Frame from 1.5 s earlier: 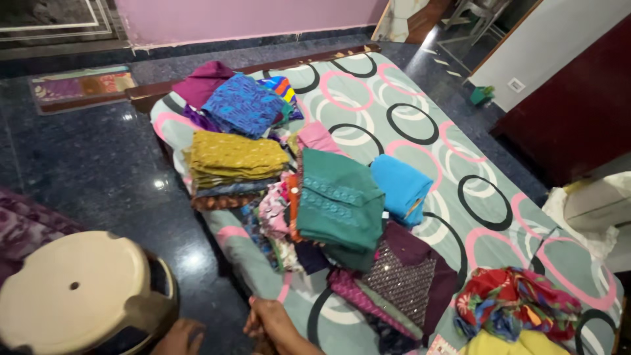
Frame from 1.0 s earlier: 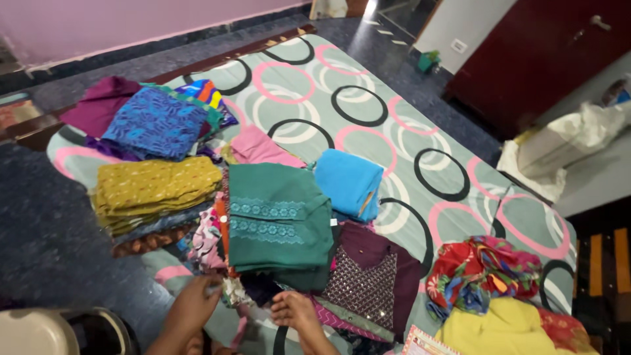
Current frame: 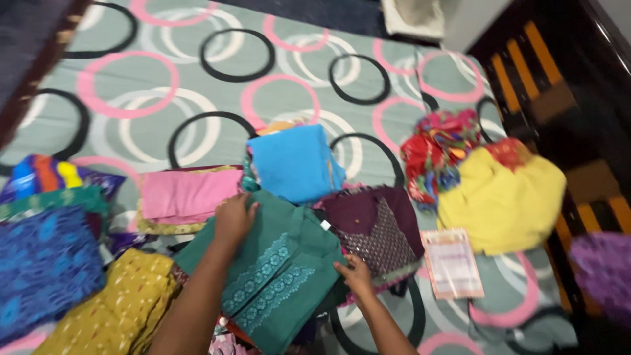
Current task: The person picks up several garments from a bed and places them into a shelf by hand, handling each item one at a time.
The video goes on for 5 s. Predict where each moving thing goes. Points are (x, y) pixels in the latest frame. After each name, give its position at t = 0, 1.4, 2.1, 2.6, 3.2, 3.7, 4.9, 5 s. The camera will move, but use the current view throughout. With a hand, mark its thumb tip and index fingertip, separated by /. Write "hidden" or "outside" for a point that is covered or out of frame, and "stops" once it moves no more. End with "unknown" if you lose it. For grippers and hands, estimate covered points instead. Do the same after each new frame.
teal green embroidered top: (264, 271) (255, 262) (256, 265) (265, 281) (272, 287) (272, 290) (272, 272) (270, 273)
left hand: (257, 206)/(249, 194) (214, 221)/(208, 226) (293, 285)/(277, 269) (277, 339)/(280, 319) outside/(283, 350) outside/(283, 352) (232, 300)/(223, 283) (206, 306)/(191, 298)
right hand: (334, 262)/(338, 257) (328, 278)/(331, 277) (329, 276)/(335, 272) (341, 274)/(338, 274) (343, 269)/(342, 266) (347, 270)/(347, 263) (272, 271)/(268, 256) (272, 268)/(267, 255)

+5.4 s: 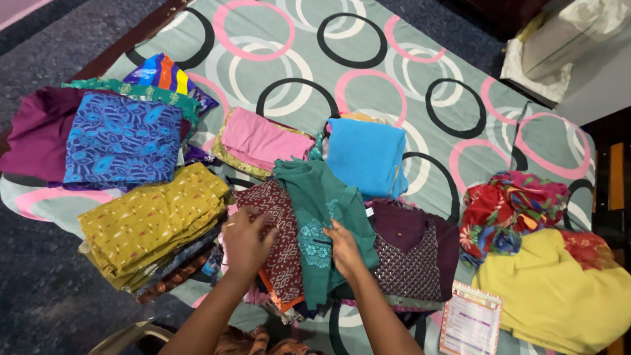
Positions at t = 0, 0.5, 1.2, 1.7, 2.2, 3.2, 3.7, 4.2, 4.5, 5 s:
teal green embroidered top: (325, 227) (324, 226) (326, 219) (331, 224) (331, 218) (322, 216) (321, 233) (319, 220) (310, 229) (322, 230)
maroon patterned garment: (276, 239) (274, 236) (277, 215) (435, 112) (435, 112) (435, 112) (435, 112) (435, 112) (435, 112) (379, 133)
left hand: (275, 232)/(264, 214) (261, 207)/(246, 188) (270, 170)/(265, 177) (302, 185)/(308, 184) (308, 151)/(317, 159) (330, 168)/(349, 148) (312, 200)/(332, 202) (317, 177)/(337, 155) (292, 190)/(319, 169) (302, 195)/(304, 195)
right hand: (325, 229)/(324, 216) (326, 229)/(324, 217) (329, 225)/(332, 211) (342, 230)/(343, 217) (314, 242)/(306, 223) (353, 225)/(394, 196) (360, 234)/(359, 205) (364, 248)/(366, 224) (356, 255)/(345, 239) (357, 194)/(357, 192)

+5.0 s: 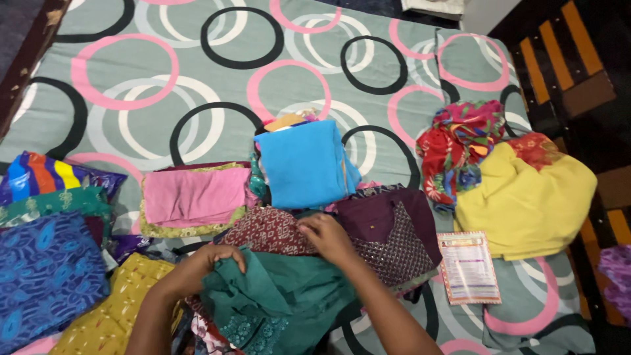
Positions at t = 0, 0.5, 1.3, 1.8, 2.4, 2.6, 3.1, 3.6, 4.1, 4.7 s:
teal green embroidered top: (276, 301) (270, 291) (273, 269) (271, 279) (268, 289) (262, 292) (267, 284) (274, 273) (270, 289) (268, 278)
maroon patterned garment: (268, 235) (257, 217) hidden hidden hidden hidden (189, 346) stops
left hand: (238, 274)/(241, 273) (233, 267)/(238, 259) (249, 213)/(235, 175) (231, 233)/(220, 228) (183, 261)/(164, 262) (180, 302)/(168, 305) (228, 321)/(193, 298) (218, 317)/(180, 308) (242, 312)/(228, 301) (262, 323)/(246, 304)
right hand: (299, 232)/(300, 226) (294, 224)/(300, 223) (318, 204)/(315, 200) (309, 261)/(308, 240) (275, 321)/(270, 287) (266, 315)/(268, 280) (238, 337)/(249, 292) (267, 290)/(267, 267) (308, 314)/(301, 306) (342, 303)/(314, 302)

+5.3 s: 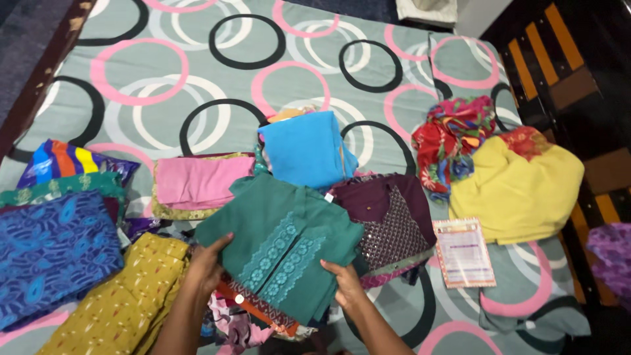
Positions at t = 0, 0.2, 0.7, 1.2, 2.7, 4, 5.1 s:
teal green embroidered top: (281, 242) (287, 243) (276, 271) (273, 277) (272, 281) (266, 286) (263, 270)
left hand: (230, 234)/(229, 226) (236, 238)/(227, 223) (276, 339)/(233, 315) (216, 309)/(186, 304) (194, 288)/(205, 287) (194, 269)/(166, 264) (243, 339)/(202, 342)
right hand: (322, 261)/(323, 250) (328, 252)/(328, 239) (321, 230)/(319, 212) (213, 282)/(208, 244) (297, 272)/(286, 265) (277, 274)/(262, 267) (326, 262)/(333, 245)

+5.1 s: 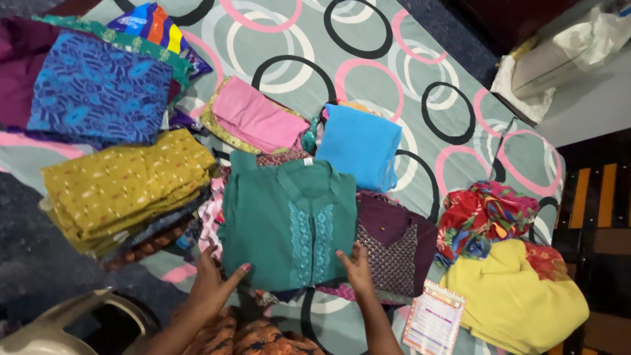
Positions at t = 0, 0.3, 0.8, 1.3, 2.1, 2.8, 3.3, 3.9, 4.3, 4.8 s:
teal green embroidered top: (288, 222) (285, 224) (297, 237) (311, 238) (334, 237) outside outside outside outside hidden
left hand: (247, 266)/(211, 247) (241, 277)/(240, 273) (266, 272)/(260, 265) (281, 254)/(270, 254) (297, 225)/(291, 212) outside outside unknown
right hand: (340, 250)/(353, 240) (338, 262)/(348, 252) (348, 268)/(348, 261) (355, 250)/(352, 246) (365, 230)/(363, 216) (189, 275)/(168, 256) outside unknown

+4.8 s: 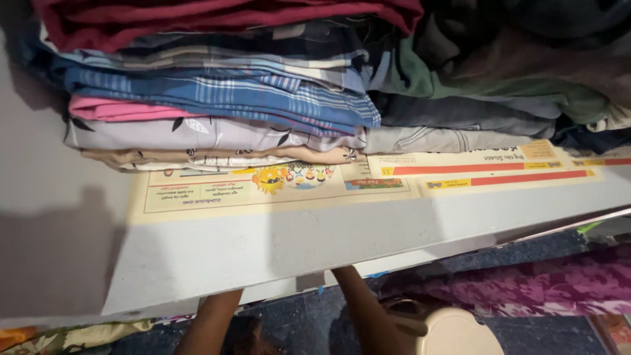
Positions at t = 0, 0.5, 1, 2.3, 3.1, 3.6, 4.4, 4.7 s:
left hand: (253, 228)/(239, 218) (256, 271)/(237, 256) (279, 319)/(260, 301) outside unknown
right hand: (309, 235)/(313, 221) (300, 294)/(302, 279) (315, 328)/(318, 315) unknown

